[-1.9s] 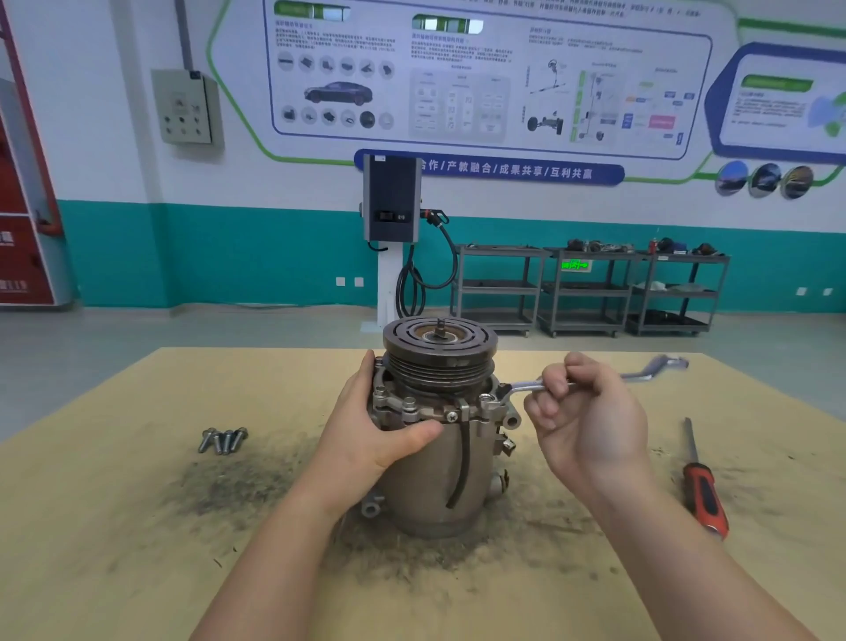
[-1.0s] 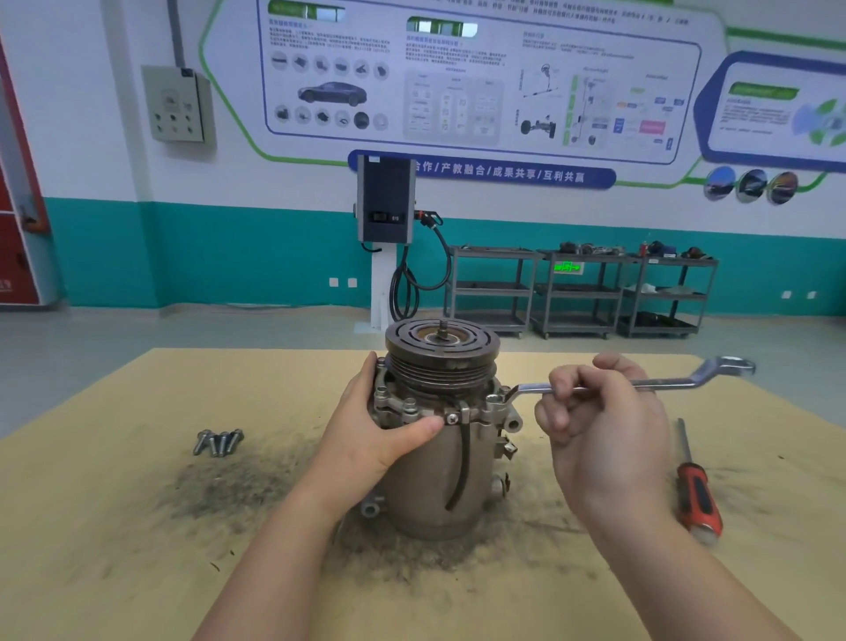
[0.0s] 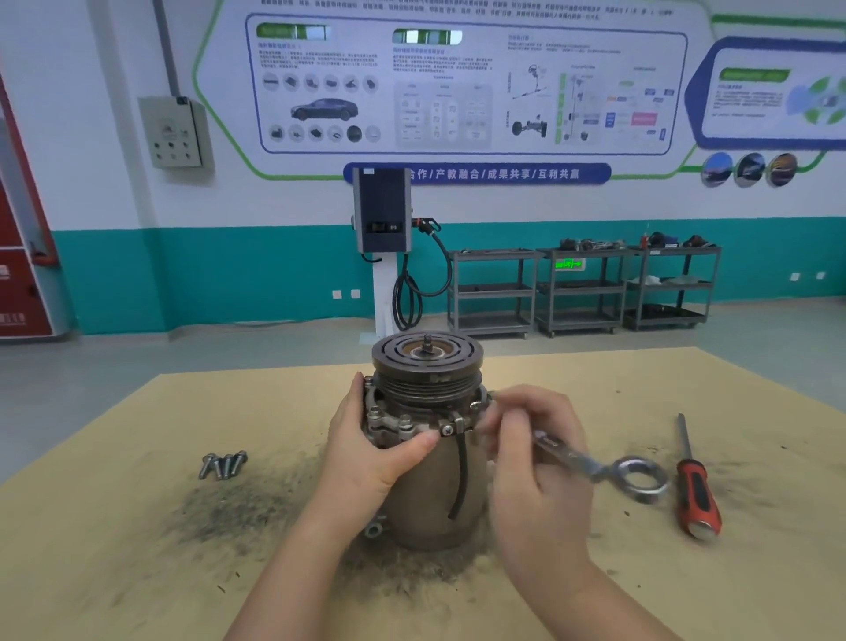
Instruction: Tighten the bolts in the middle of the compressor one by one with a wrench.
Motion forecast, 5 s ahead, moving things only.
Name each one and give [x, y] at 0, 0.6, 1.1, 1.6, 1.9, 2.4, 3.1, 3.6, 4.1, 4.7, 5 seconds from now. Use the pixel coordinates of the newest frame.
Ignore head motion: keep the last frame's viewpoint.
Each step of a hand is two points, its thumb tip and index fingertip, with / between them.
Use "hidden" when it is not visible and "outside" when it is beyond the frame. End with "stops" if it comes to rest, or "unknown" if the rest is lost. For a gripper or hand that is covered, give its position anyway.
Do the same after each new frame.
silver offset ring wrench: [549, 445] [532, 382] [570, 420] [404, 436] [566, 370] [549, 357] [519, 450] [517, 399] [557, 363] [548, 440] [430, 444]
metal compressor with pulley: [428, 443] [403, 447] [410, 443] [422, 428] stops
left hand: [443, 439]/[390, 375] [432, 464]/[306, 378] [450, 459]/[348, 400] [420, 410]/[378, 383] [483, 427]/[353, 372] [470, 428]/[352, 373] [460, 423]/[362, 365] [457, 423]/[360, 368] [454, 427]/[367, 363] [456, 428]/[371, 364] [432, 417]/[361, 370]
right hand: [515, 399]/[503, 398] [507, 365]/[527, 353] [534, 392]/[547, 406] [417, 423]/[406, 409] [524, 352]/[512, 345] [538, 358]/[542, 343] [465, 400]/[466, 413] [478, 374]/[476, 355] [534, 361]/[533, 346] [503, 397]/[484, 408] [438, 428]/[427, 419]

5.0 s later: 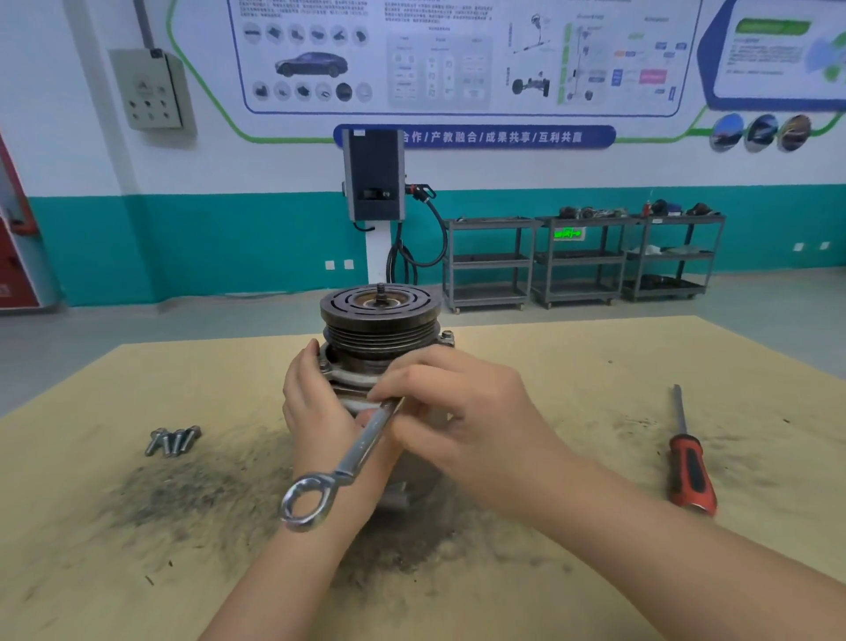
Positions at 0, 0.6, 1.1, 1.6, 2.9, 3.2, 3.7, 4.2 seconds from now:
silver offset ring wrench: [379, 420] [532, 324] [545, 399] [458, 355] [544, 344] [473, 433] [518, 331] [540, 329]
left hand: [394, 389]/[315, 335] [416, 401]/[335, 336] [411, 387]/[309, 329] [405, 389]/[306, 333] [412, 386]/[302, 331] [412, 390]/[303, 330] [411, 385]/[302, 330] [409, 383]/[303, 327]
right hand: [388, 402]/[377, 391] [506, 322]/[502, 314] [497, 365]/[478, 370] [427, 345]/[412, 339] [511, 330]/[501, 320] [432, 384]/[415, 386] [448, 325]/[446, 309] [512, 327]/[510, 310]

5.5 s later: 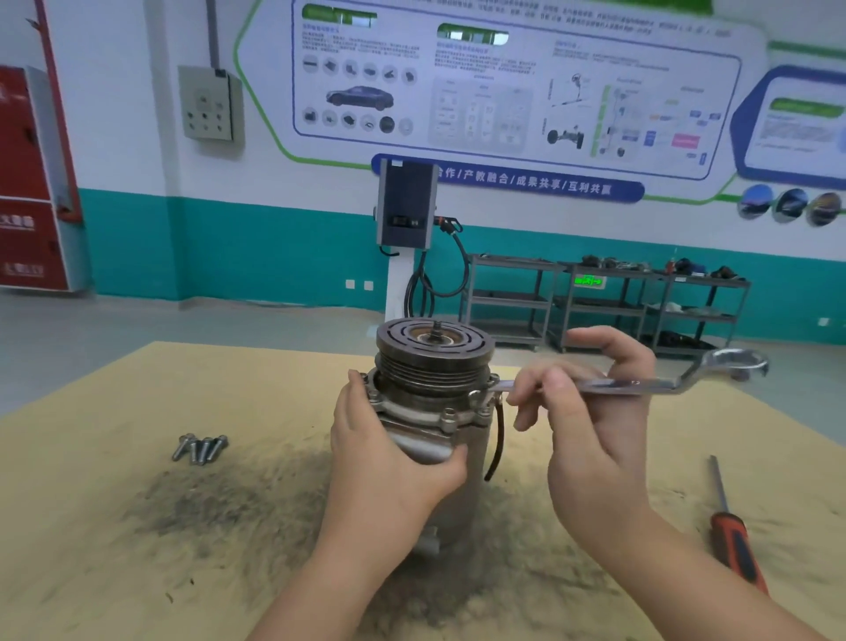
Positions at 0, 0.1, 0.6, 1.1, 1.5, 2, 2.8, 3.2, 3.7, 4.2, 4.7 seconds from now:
silver offset ring wrench: [608, 386] [606, 382] [580, 388] [559, 512] [629, 419] [597, 390] [377, 446] [587, 413] [582, 410] [578, 469] [619, 426]
left hand: [464, 448]/[354, 356] [464, 448]/[354, 354] [472, 440]/[358, 353] [465, 437]/[348, 356] [458, 432]/[349, 355] [460, 441]/[361, 372] [398, 421]/[373, 388] [450, 443]/[377, 373] [443, 455]/[400, 376] [456, 452]/[385, 382] [464, 447]/[382, 383]
right hand: [548, 370]/[566, 347] [555, 370]/[571, 341] [556, 381]/[561, 365] [495, 465]/[479, 472] [579, 366]/[576, 354] [560, 367]/[547, 348] [389, 441]/[383, 425] [535, 377]/[515, 372] [556, 402]/[573, 378] [557, 425]/[530, 407] [605, 398]/[628, 386]

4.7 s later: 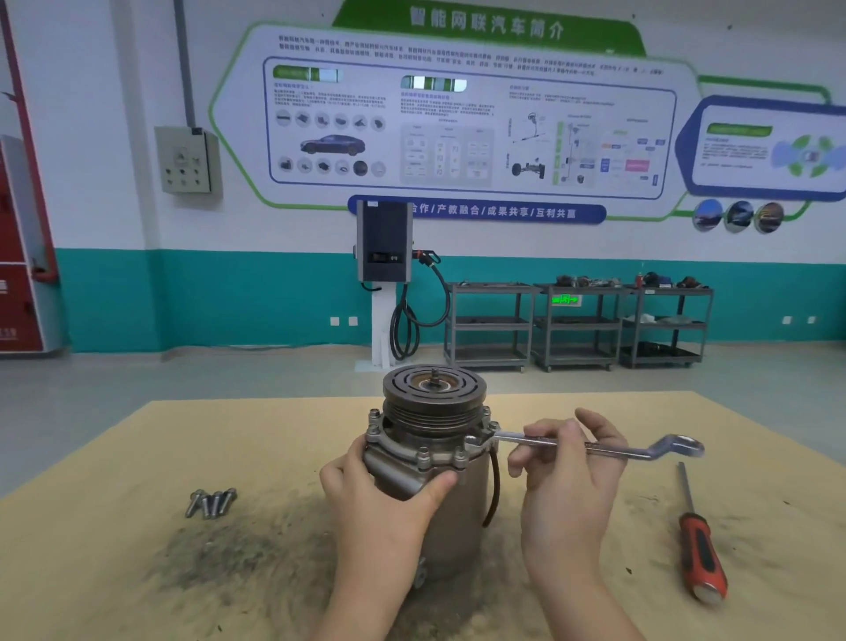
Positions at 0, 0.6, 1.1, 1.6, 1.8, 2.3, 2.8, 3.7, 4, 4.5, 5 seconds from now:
silver offset ring wrench: [579, 447] [573, 440] [577, 470] [551, 452] [559, 445] [585, 478] [508, 547] [591, 468] [466, 508] [543, 464] [592, 422]
metal compressor with pulley: [432, 476] [420, 483] [421, 481] [421, 482] [422, 486] [419, 490] [423, 495] [427, 489] stops
left hand: [456, 477]/[379, 427] [454, 466]/[345, 408] [442, 472]/[361, 411] [440, 469]/[354, 415] [457, 476]/[359, 425] [411, 449]/[324, 387] [445, 523]/[379, 405] [463, 511]/[380, 405] [467, 509]/[379, 397] [452, 476]/[462, 469] [453, 451]/[368, 397]
right hand: [567, 423]/[582, 413] [556, 428]/[560, 415] [543, 445]/[531, 435] [531, 430]/[535, 415] [539, 427]/[544, 412] [549, 438]/[556, 434] [459, 452]/[463, 443] [549, 424]/[550, 410] [431, 445]/[448, 451] [449, 427]/[454, 452] [594, 403]/[585, 409]

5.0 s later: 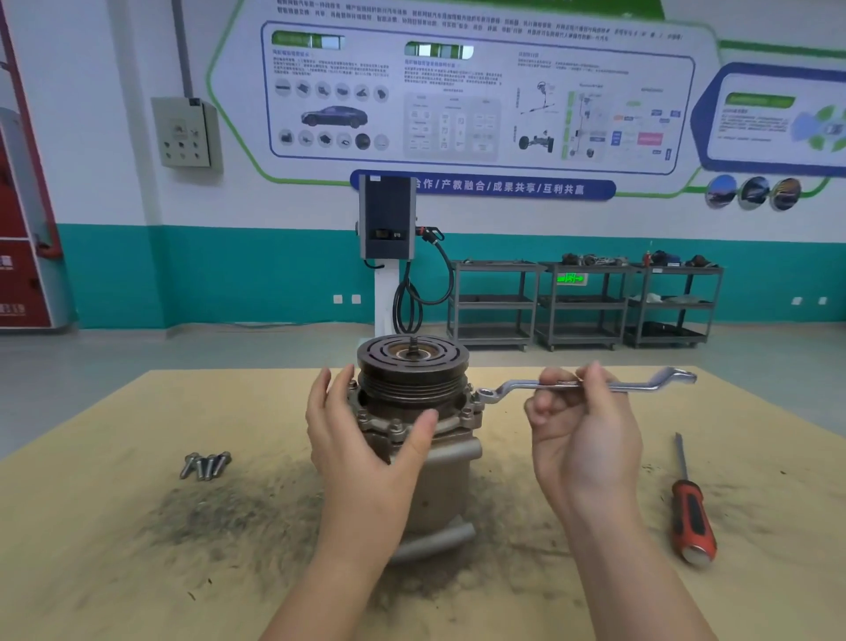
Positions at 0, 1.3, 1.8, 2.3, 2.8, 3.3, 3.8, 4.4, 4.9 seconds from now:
silver offset ring wrench: [584, 385] [585, 401] [558, 403] [538, 449] [582, 402] [577, 424] [585, 399] [564, 382] [510, 360]
left hand: [439, 410]/[354, 357] [404, 411]/[363, 392] [425, 436]/[356, 358] [422, 440]/[354, 358] [434, 444]/[356, 356] [434, 439]/[356, 354] [430, 441]/[374, 360] stops
right hand: [588, 365]/[578, 371] [581, 377]/[562, 373] [552, 387]/[544, 376] [506, 410]/[493, 405] [574, 385]/[568, 377] [545, 396]/[546, 387] [568, 381]/[570, 370] [546, 371]/[548, 361] [496, 350]/[493, 341]

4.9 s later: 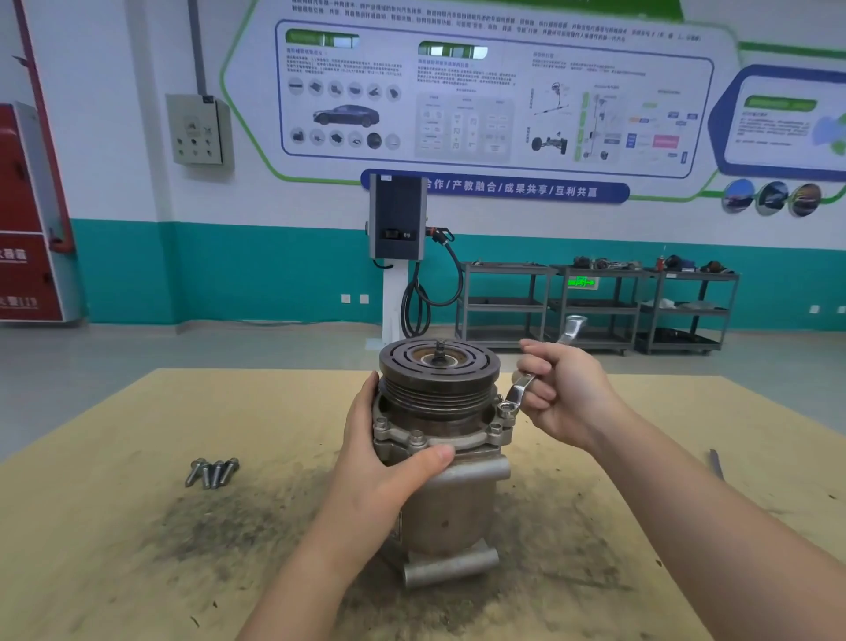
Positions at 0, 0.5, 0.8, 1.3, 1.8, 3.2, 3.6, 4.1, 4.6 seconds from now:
silver offset ring wrench: [539, 369] [617, 419] [548, 480] [652, 398] [579, 377] [602, 429] [611, 436] [637, 467] [584, 547]
metal compressor with pulley: [439, 460] [439, 461] [437, 462] [437, 461] [440, 460] [446, 477] [445, 481] [445, 482] [459, 476]
left hand: [455, 458]/[395, 367] [452, 458]/[398, 367] [456, 461]/[398, 367] [452, 456]/[398, 371] [456, 461]/[398, 368] [498, 463]/[374, 386] [531, 475]/[374, 362] [489, 492]/[366, 341] [502, 448]/[380, 363]
right hand: [524, 357]/[521, 347] [583, 393]/[586, 386] [516, 435]/[504, 432] [603, 375]/[610, 358] [560, 370]/[560, 360] [582, 381]/[580, 390] [581, 385]/[578, 385] [600, 405]/[602, 409] [531, 443]/[557, 452]

